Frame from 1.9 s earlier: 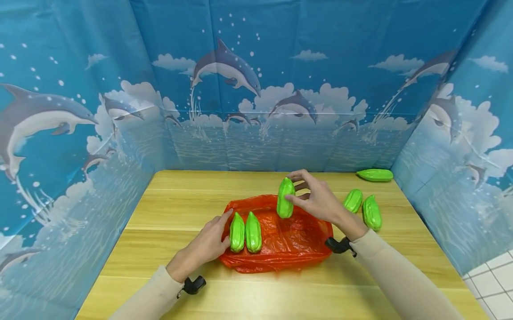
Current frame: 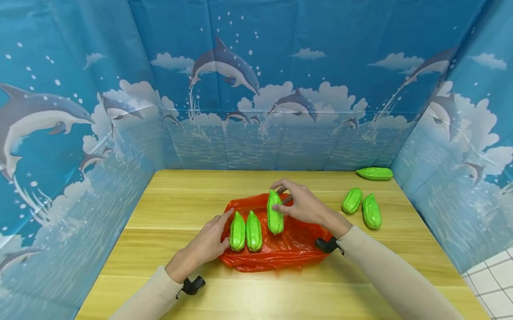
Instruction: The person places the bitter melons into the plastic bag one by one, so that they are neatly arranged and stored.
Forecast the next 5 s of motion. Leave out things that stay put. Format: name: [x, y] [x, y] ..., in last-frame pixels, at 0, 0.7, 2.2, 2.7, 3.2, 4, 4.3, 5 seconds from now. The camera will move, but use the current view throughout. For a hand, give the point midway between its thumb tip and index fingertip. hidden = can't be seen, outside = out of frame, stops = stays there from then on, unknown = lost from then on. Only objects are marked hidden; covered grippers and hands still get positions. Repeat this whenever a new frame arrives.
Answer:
green bitter melon: [275, 212] [273, 220] [270, 231] [270, 232] stops
right hand: [279, 199] [275, 205] [270, 217] [272, 219] [273, 218] [276, 215] [279, 212] [289, 204]

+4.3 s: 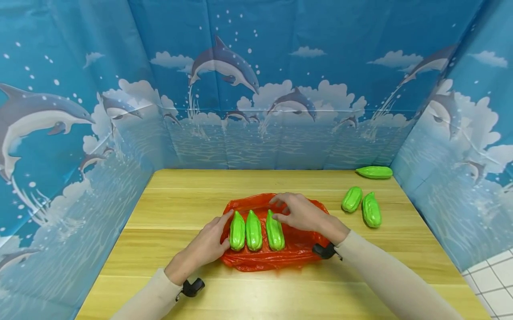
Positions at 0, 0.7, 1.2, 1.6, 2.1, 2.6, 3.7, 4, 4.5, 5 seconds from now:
right hand: [279, 211] [289, 204] [301, 199] [312, 195] [330, 194] [346, 194] [374, 198] stops

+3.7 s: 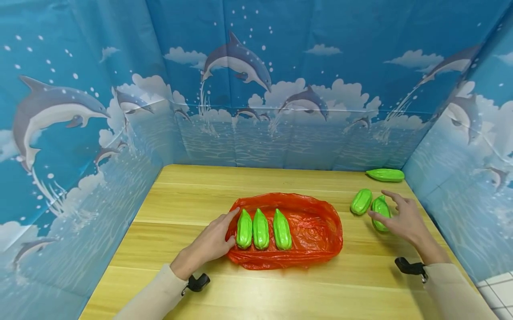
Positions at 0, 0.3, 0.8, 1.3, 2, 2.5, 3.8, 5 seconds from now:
green bitter melon: [381, 213] [381, 213] [380, 213] [380, 213] [380, 210] [380, 208] [372, 209] [355, 206]
right hand: [385, 202] [385, 203] [385, 204] [386, 205] [385, 202] [384, 200] [375, 199] [356, 199]

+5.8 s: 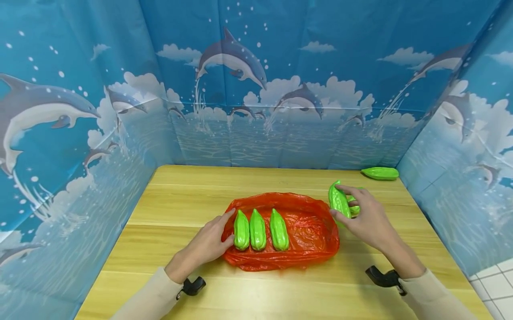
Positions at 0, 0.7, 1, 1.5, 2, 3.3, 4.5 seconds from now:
green bitter melon: [339, 204] [327, 208] [321, 210] [314, 215] [308, 218] [302, 223] [298, 227]
right hand: [341, 199] [329, 204] [323, 206] [316, 210] [310, 213] [303, 220] [303, 222]

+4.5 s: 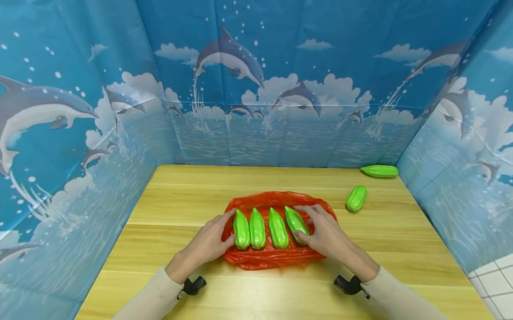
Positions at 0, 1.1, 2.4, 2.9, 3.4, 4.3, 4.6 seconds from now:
right hand: [302, 220] [315, 205] [337, 191] [347, 190] [354, 190] [362, 189] [362, 191]

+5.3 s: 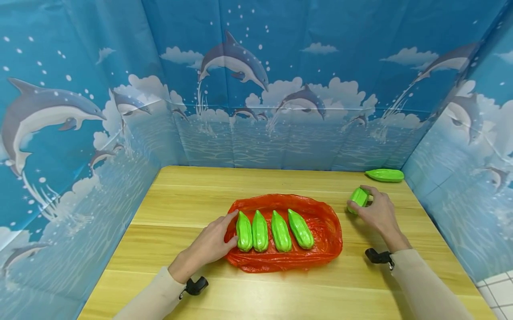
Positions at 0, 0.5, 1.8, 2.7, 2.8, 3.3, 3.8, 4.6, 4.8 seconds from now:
green bitter melon: [358, 199] [354, 197] [347, 193] [340, 192] [339, 192] [334, 193] [326, 194] [315, 198] [310, 200]
right hand: [363, 193] [359, 192] [349, 188] [343, 187] [342, 187] [336, 188] [329, 190] [316, 195] [312, 197]

